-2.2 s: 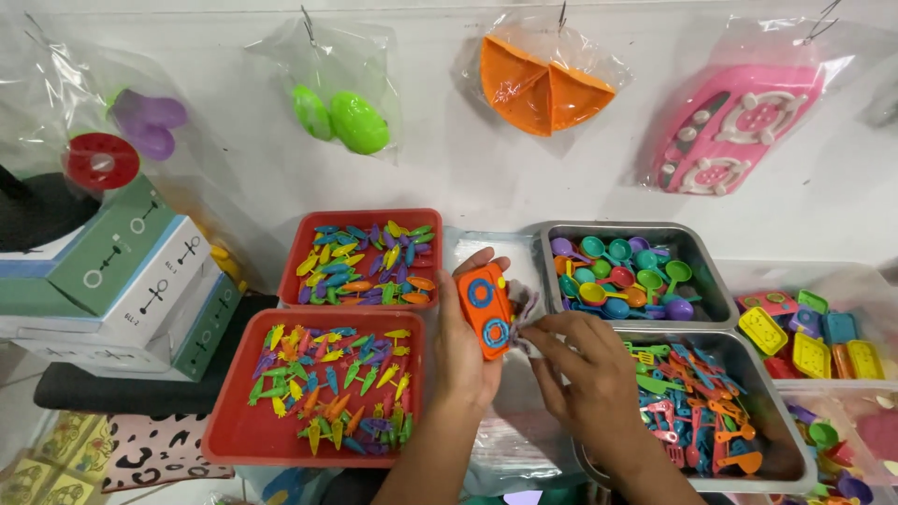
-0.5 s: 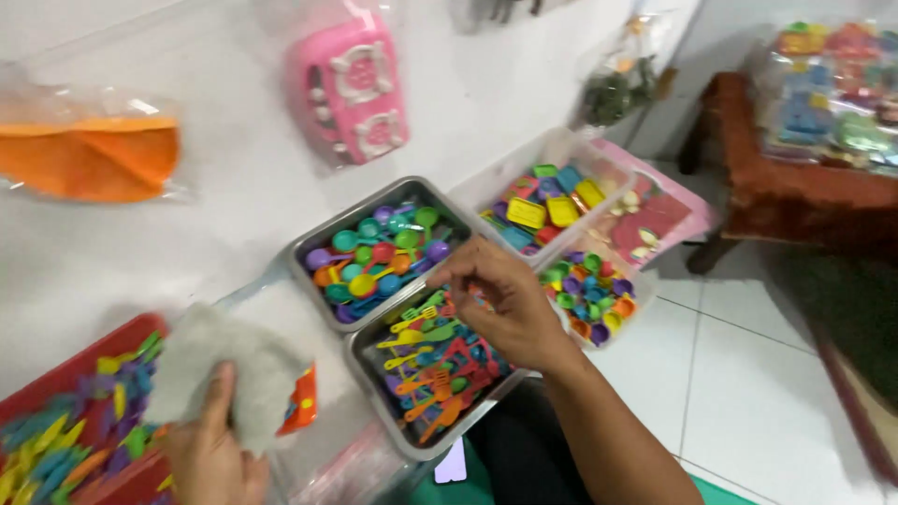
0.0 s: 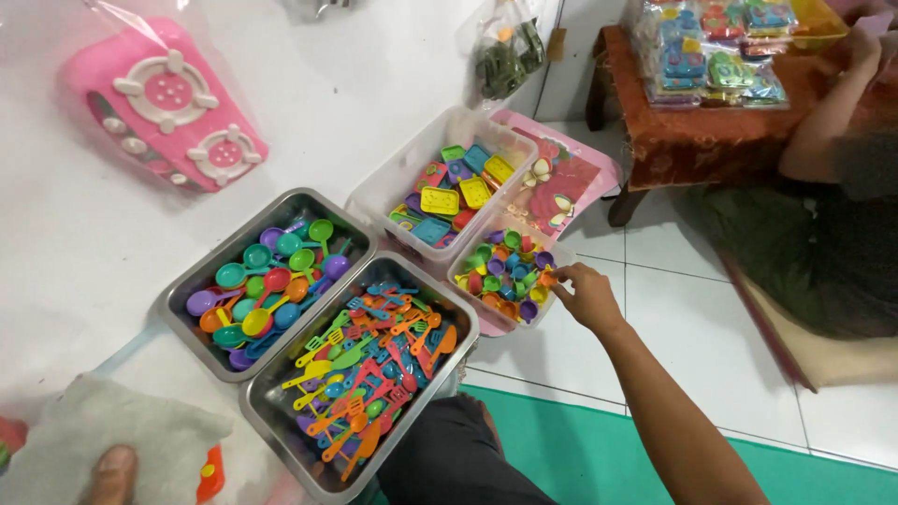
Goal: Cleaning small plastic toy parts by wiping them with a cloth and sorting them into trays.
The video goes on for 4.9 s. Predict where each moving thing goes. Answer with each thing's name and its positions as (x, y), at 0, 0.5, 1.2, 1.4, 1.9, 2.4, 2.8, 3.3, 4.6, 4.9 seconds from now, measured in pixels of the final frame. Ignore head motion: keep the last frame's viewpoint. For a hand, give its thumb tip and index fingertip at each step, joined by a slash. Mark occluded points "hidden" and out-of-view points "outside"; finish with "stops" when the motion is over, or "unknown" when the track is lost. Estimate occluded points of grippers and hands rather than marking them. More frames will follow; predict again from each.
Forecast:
grey and purple cloth: hidden hidden (102, 487) (54, 495) (98, 496) (128, 496) (109, 504) outside (126, 500) (132, 504)
small blue toy pot: hidden hidden outside outside (87, 496) outside (75, 502) outside outside outside
right hand: (555, 289)/(553, 280) (483, 293)/(490, 288) outside outside outside/(76, 479) outside/(77, 493) outside/(49, 485) outside/(49, 496) outside outside

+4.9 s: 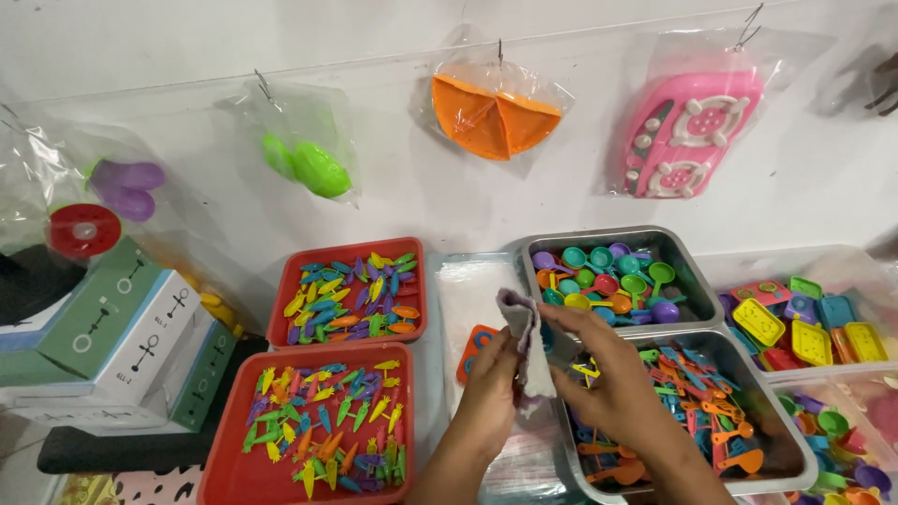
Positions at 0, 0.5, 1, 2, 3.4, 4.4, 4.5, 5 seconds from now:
left hand: (508, 342)/(534, 332) (520, 345)/(528, 321) (512, 367)/(526, 328) (518, 358)/(521, 311) (518, 362)/(526, 324) (530, 356)/(527, 323) (519, 356)/(517, 320) (536, 348)/(526, 339)
right hand: (548, 375)/(538, 308) (546, 371)/(543, 316) (533, 371)/(522, 331) (547, 359)/(537, 319) (553, 349)/(546, 329) (551, 353)/(563, 326) (545, 362)/(548, 334) (557, 349)/(564, 325)

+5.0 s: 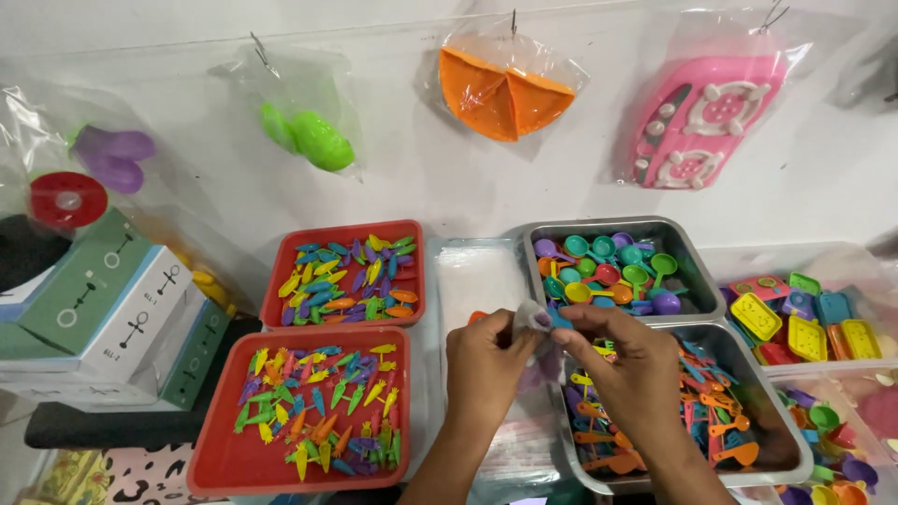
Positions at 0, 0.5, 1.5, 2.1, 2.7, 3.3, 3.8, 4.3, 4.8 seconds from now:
grey and purple cloth: (536, 337) (528, 339) (521, 328) (464, 310) (413, 296) (462, 323) (515, 325) (517, 323) (534, 330)
small blue toy pot: (558, 320) (546, 320) (533, 317) (545, 336) (488, 325) hidden hidden hidden hidden
left hand: (538, 335)/(528, 326) (534, 337)/(526, 305) (525, 340)/(523, 301) (424, 293)/(437, 270) (413, 286)/(421, 275) (433, 318)/(460, 296) (466, 309)/(486, 285) (508, 336)/(518, 315) (485, 312)/(494, 308)
right hand: (561, 337)/(568, 312) (555, 329)/(552, 312) (536, 342)/(528, 311) (555, 329)/(542, 306) (468, 362)/(479, 292) (533, 290)/(511, 264) (558, 310)/(586, 284) (549, 358)/(526, 331) (566, 310)/(563, 302)

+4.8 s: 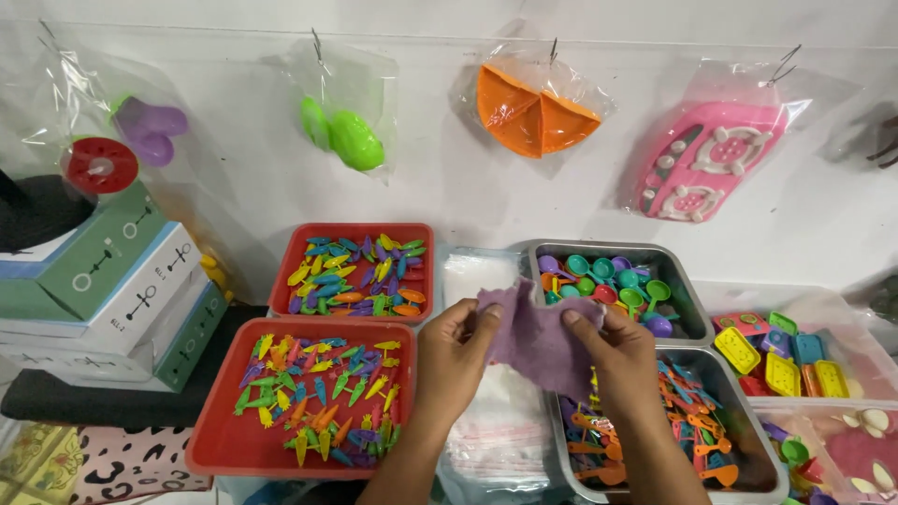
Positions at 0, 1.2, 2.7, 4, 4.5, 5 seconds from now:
grey and purple cloth: (542, 338) (539, 327) (437, 277) (479, 292) (528, 314) (554, 351)
teal toy frying pan: hidden hidden hidden (545, 278) (527, 303) (522, 303)
left hand: (498, 316)/(506, 313) (518, 337)/(516, 336) (431, 286)/(422, 268) (468, 296)/(474, 279) (513, 337)/(519, 299) (526, 370)/(544, 344)
right hand: (572, 321)/(568, 314) (539, 346)/(567, 298) (630, 297)/(629, 286) (576, 297)/(567, 282) (541, 344)/(541, 339) (561, 377)/(556, 373)

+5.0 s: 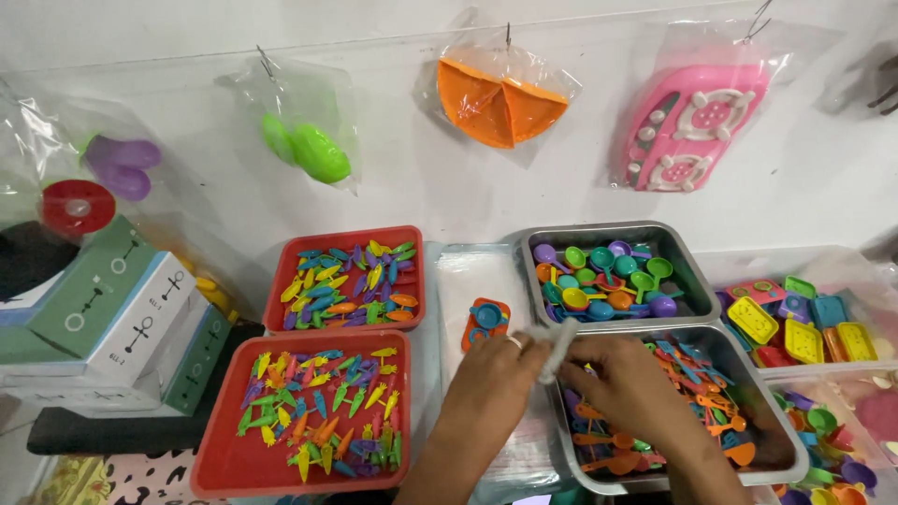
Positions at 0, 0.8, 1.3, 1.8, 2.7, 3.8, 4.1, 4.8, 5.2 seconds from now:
grey and purple cloth: (553, 346) (520, 314) (533, 317) (539, 358) (522, 327) (442, 291) (440, 305) (450, 306) (464, 312)
teal toy frying pan: (515, 300) (504, 302) (537, 331) hidden hidden (511, 391) (494, 377) stops
yellow toy utensil set: hidden hidden hidden hidden hidden hidden hidden (584, 377) (607, 359)
left hand: (526, 368)/(542, 340) (491, 325)/(514, 321) (512, 342)/(522, 310) (518, 357)/(535, 338) (522, 323)/(515, 346) (429, 299)/(430, 277) (406, 295)/(419, 281) (405, 279)/(421, 274) (420, 290)/(437, 282)
right hand: (563, 373)/(558, 368) (518, 359)/(510, 337) (556, 358)/(546, 344) (556, 367)/(554, 363) (556, 330)/(550, 309) (526, 377)/(522, 368) (552, 331)/(556, 352) (591, 369)/(590, 359) (622, 351)/(614, 337)

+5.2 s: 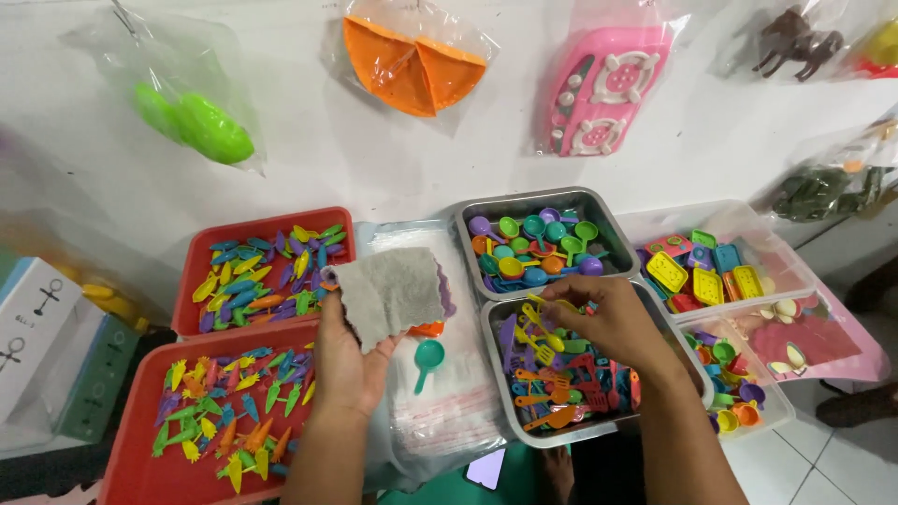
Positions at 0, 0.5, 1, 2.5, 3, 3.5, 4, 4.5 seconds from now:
grey and purple cloth: (393, 293) (408, 297) (450, 322) (454, 321) (460, 311) (465, 318) (481, 341) (492, 351)
yellow toy utensil set: (537, 325) (542, 324) (498, 291) (484, 310) (492, 303) (497, 308) (517, 348) (522, 351)
left hand: (342, 274)/(362, 265) (363, 278)/(380, 270) (443, 307)/(465, 302) (448, 315)/(455, 301) (455, 312)/(462, 302) (455, 319)/(465, 296) (485, 339)/(489, 324) (482, 347)/(489, 329)
right hand: (551, 316)/(543, 304) (556, 307)/(551, 304) (524, 299)/(529, 283) unknown

